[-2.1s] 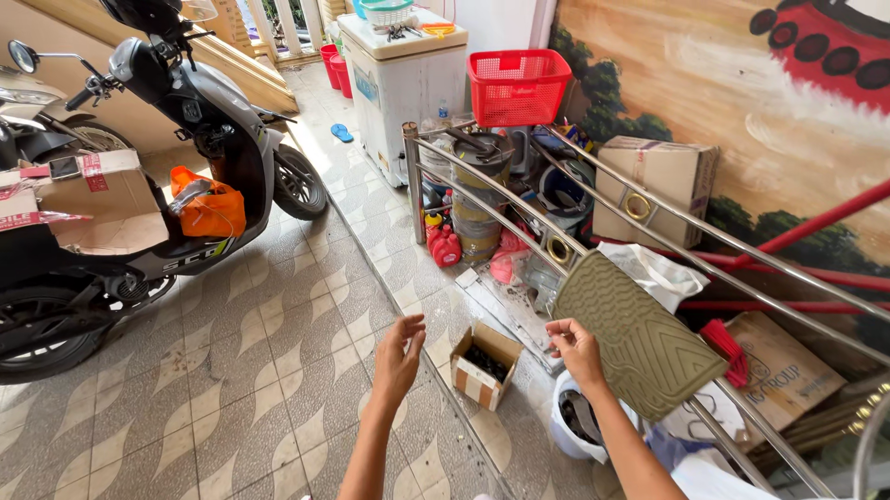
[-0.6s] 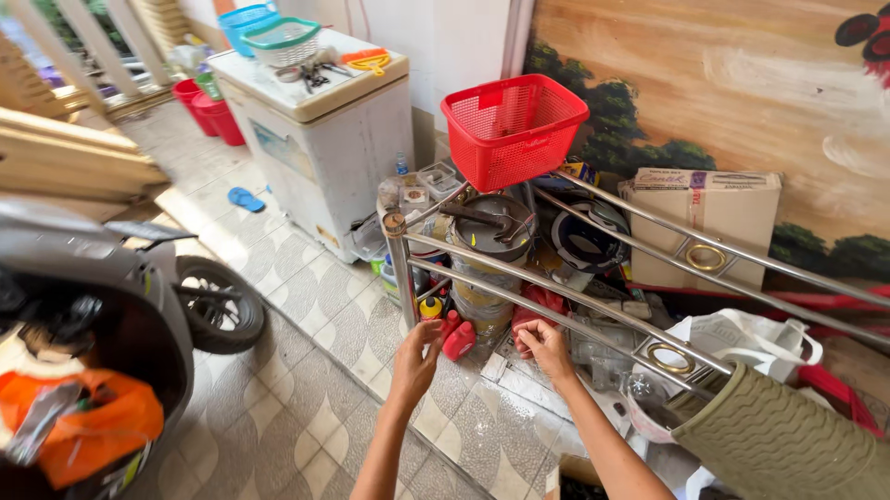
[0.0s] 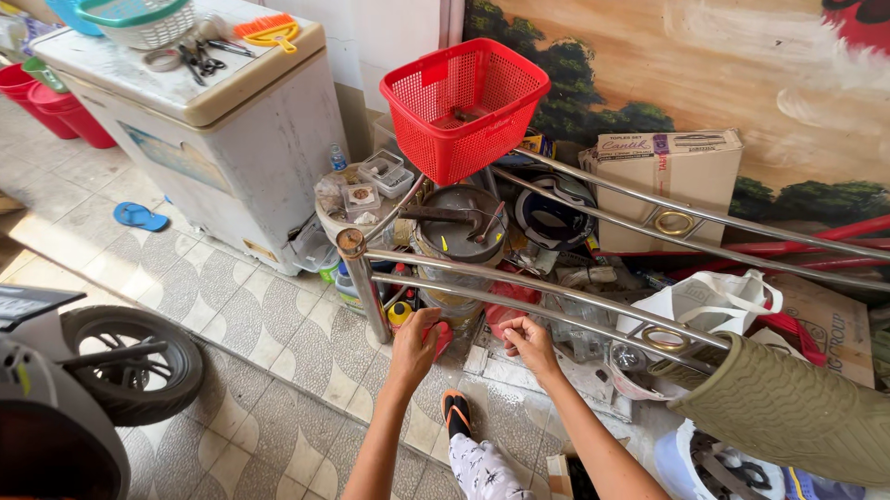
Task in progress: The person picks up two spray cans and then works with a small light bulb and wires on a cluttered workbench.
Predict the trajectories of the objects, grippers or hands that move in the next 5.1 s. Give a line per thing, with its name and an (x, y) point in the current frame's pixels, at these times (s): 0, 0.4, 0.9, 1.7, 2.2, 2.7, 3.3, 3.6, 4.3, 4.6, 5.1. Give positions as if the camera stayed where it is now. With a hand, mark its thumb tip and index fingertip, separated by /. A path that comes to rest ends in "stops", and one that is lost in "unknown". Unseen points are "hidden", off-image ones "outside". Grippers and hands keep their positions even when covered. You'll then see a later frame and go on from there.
dark rusty claw hammer: (445, 215) (445, 215) (445, 215) (466, 227) (448, 219) (452, 148) (472, 98) (484, 128) (495, 167) (487, 174) (483, 148)
left hand: (438, 327)/(436, 312) (436, 270)/(436, 255) (438, 247)/(441, 224) (457, 255)/(452, 240) (426, 249)/(433, 254) (427, 187)/(444, 192) (457, 124)/(455, 144) (449, 123)/(450, 119) (452, 127)/(449, 132) (455, 132)/(450, 141) (459, 134)/(468, 123)
right hand: (506, 330)/(502, 329) (494, 279)/(491, 278) (487, 253)/(483, 254) (483, 245)/(480, 247) (494, 244)/(491, 245) (506, 203)/(501, 208) (475, 106)/(472, 115) (486, 126)/(484, 134) (483, 164)/(492, 166) (489, 160)/(499, 153) (540, 156)/(542, 153)

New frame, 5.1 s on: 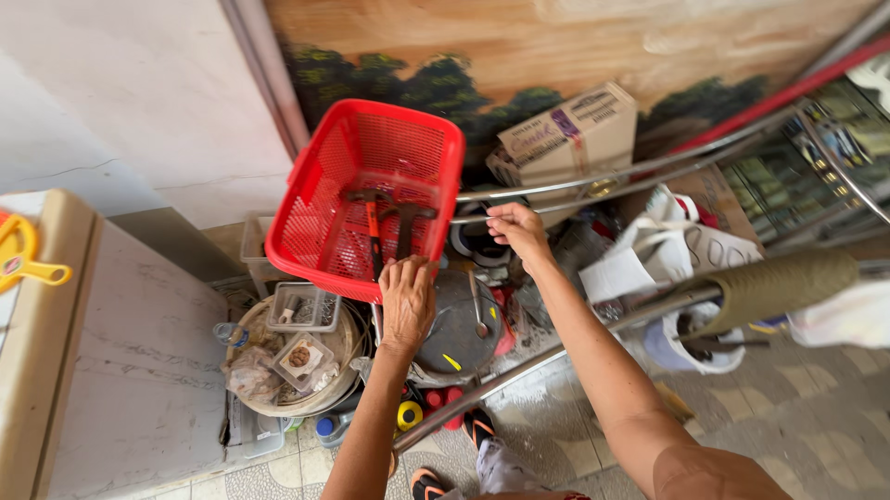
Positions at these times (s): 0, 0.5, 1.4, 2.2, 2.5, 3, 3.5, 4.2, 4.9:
thin black wire: (448, 308) (448, 308) (475, 298) (690, 200) hidden hidden hidden hidden hidden
metal spoon: (476, 303) (476, 303) (476, 303) (476, 303) (476, 303) (476, 303) (489, 299) (459, 307) (326, 404)
left hand: (428, 280)/(432, 261) (456, 338)/(463, 321) (465, 327)/(465, 309) (530, 288)/(517, 275) (519, 296)/(516, 283) (433, 323)/(429, 314) (393, 320)/(391, 312) (367, 307)/(374, 320) (313, 402)/(315, 395)
right hand: (495, 221)/(491, 214) (510, 306)/(507, 299) (499, 315)/(489, 308) (669, 206)/(675, 194) (745, 198)/(760, 181) (507, 283)/(508, 283) (478, 303)/(488, 297) (454, 307)/(452, 309) (357, 393)/(345, 385)

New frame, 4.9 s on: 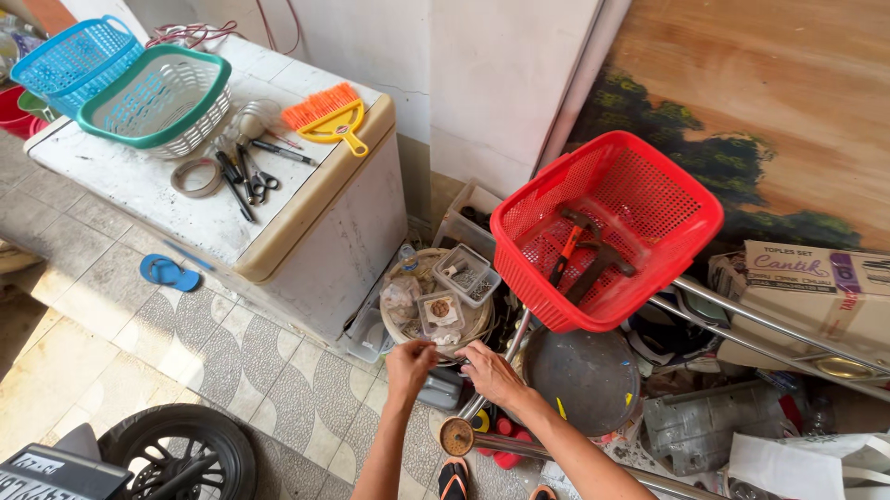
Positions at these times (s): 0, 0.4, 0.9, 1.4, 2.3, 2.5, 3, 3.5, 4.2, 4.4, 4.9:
red plastic basket: (605, 231) (605, 231) (605, 231) (599, 230) (633, 336) (615, 356) (598, 354) (593, 358) (568, 343) stops
left hand: (429, 348)/(432, 344) (391, 323)/(396, 316) (417, 311)/(407, 298) (500, 213)/(496, 211) (532, 350)/(525, 335) (517, 376)/(510, 362) (500, 390)/(494, 373) (508, 372)/(497, 325) (592, 400)/(607, 362) (622, 403)/(628, 364) (668, 407)/(667, 367)
right hand: (465, 367)/(460, 354) (488, 370)/(482, 362) (541, 366)/(534, 359) (664, 283)/(680, 286) (707, 391)/(721, 355) (685, 402)/(700, 367) (671, 380)/(679, 352) (669, 381)/(709, 361) (663, 420)/(666, 394) (669, 417)/(672, 398) (708, 427)/(705, 409)

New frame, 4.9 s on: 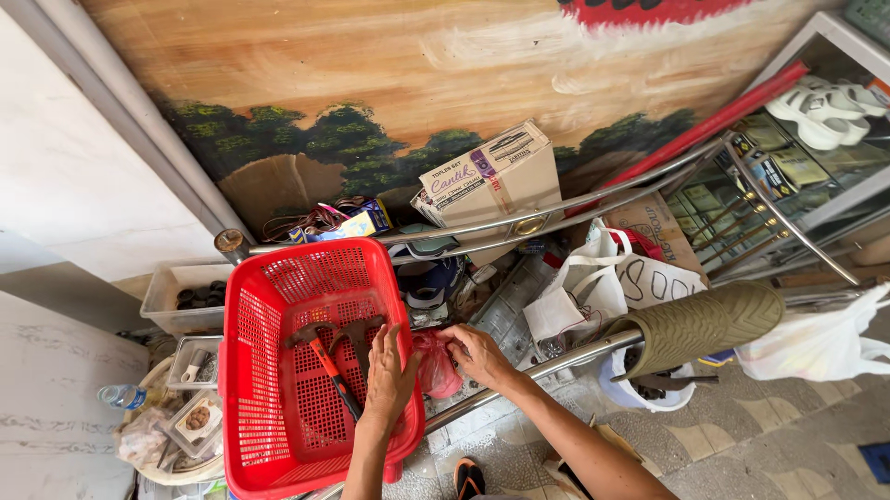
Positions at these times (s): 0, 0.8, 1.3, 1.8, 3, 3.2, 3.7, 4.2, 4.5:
blue and yellow cardboard box: (350, 224) (350, 224) (350, 224) (350, 224) (348, 216) (349, 207) (357, 195) (386, 179) (423, 179)
left hand: (416, 355)/(396, 323) (401, 340)/(381, 306) (381, 282)/(359, 251) (351, 233)/(330, 208) (340, 233)/(321, 216) (342, 236)/(320, 216) (340, 235)/(318, 216) (358, 226)/(336, 209) (389, 212)/(363, 192)
right hand: (450, 345)/(441, 333) (434, 328)/(425, 321) (438, 287)/(429, 280) (411, 240)/(405, 228) (384, 228)/(369, 209) (390, 227)/(376, 205) (399, 220)/(383, 197) (434, 210)/(421, 183) (469, 226)/(464, 201)

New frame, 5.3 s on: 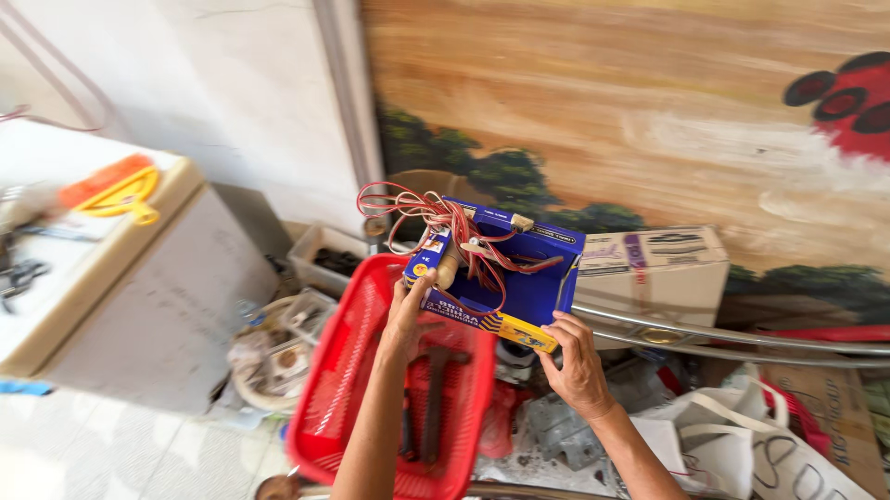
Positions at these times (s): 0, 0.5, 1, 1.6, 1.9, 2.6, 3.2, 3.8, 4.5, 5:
blue and yellow cardboard box: (496, 274) (345, 328) (237, 346) (172, 312) (144, 275) (106, 191) (69, 173) stops
black marker pen: hidden hidden hidden hidden hidden hidden hidden hidden (33, 168) outside
pink toothbrush: (480, 251) (480, 251) (480, 251) (480, 251) (480, 251) (480, 251) (480, 251) (343, 230) (109, 192) (24, 179)
left hand: (427, 274)/(419, 274) (272, 343)/(280, 341) (164, 392)/(179, 388) (100, 345)/(116, 345) (66, 290)/(102, 291) (84, 240)/(33, 216) (40, 201)/(6, 161) (52, 167)/(53, 152) (37, 162)/(35, 156) outside
right hand: (538, 350)/(546, 326) (413, 397)/(409, 379) (323, 393)/(319, 362) (236, 360)/(245, 344) (191, 338)/(202, 328) (149, 251)/(165, 246) (127, 230)/(135, 222) (133, 233)/(145, 221) (136, 192)/(135, 182) (78, 199)/(84, 195)

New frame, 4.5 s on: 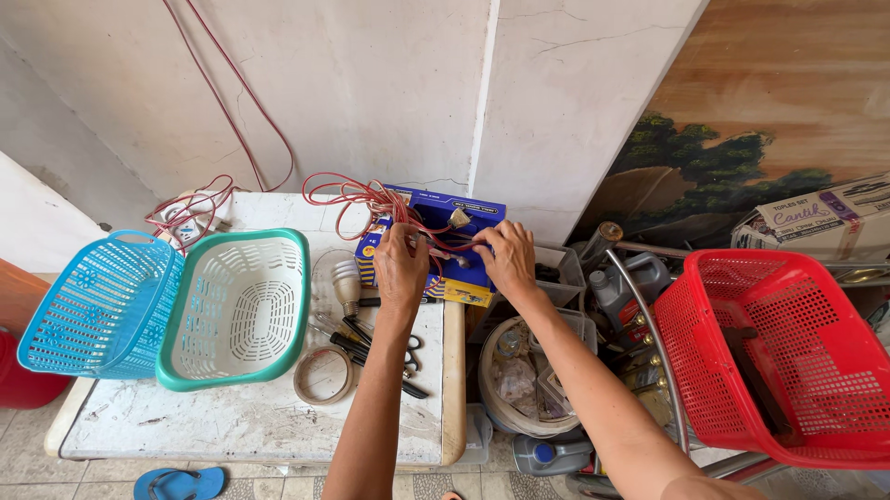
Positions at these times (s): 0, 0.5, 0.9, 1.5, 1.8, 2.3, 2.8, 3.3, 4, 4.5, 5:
black marker pen: (414, 243) (446, 255) (557, 254) (605, 323) (583, 358) (571, 340) (574, 318) (522, 355) (389, 350) stops
pink toothbrush: (437, 253) (424, 255) (407, 229) (541, 323) (542, 372) (558, 293) (546, 270) stops
left hand: (419, 236)/(412, 230) (403, 240)/(401, 230) (402, 257)/(397, 240) (532, 352)/(525, 339) (527, 376)/(524, 373) (519, 375)/(513, 375) (516, 350)/(513, 349) (470, 371)/(465, 363) (410, 394)/(404, 386) (404, 381)/(402, 369) (386, 299)/(387, 260)
right hand: (475, 248)/(477, 238) (478, 267)/(480, 262) (470, 296)/(452, 304) (556, 317)/(540, 314) (557, 360)/(546, 356) (572, 284)/(563, 285) (552, 325)/(542, 319) (507, 313)/(497, 312) (408, 327)/(401, 311) (407, 297)/(400, 289) (408, 228)/(419, 198)

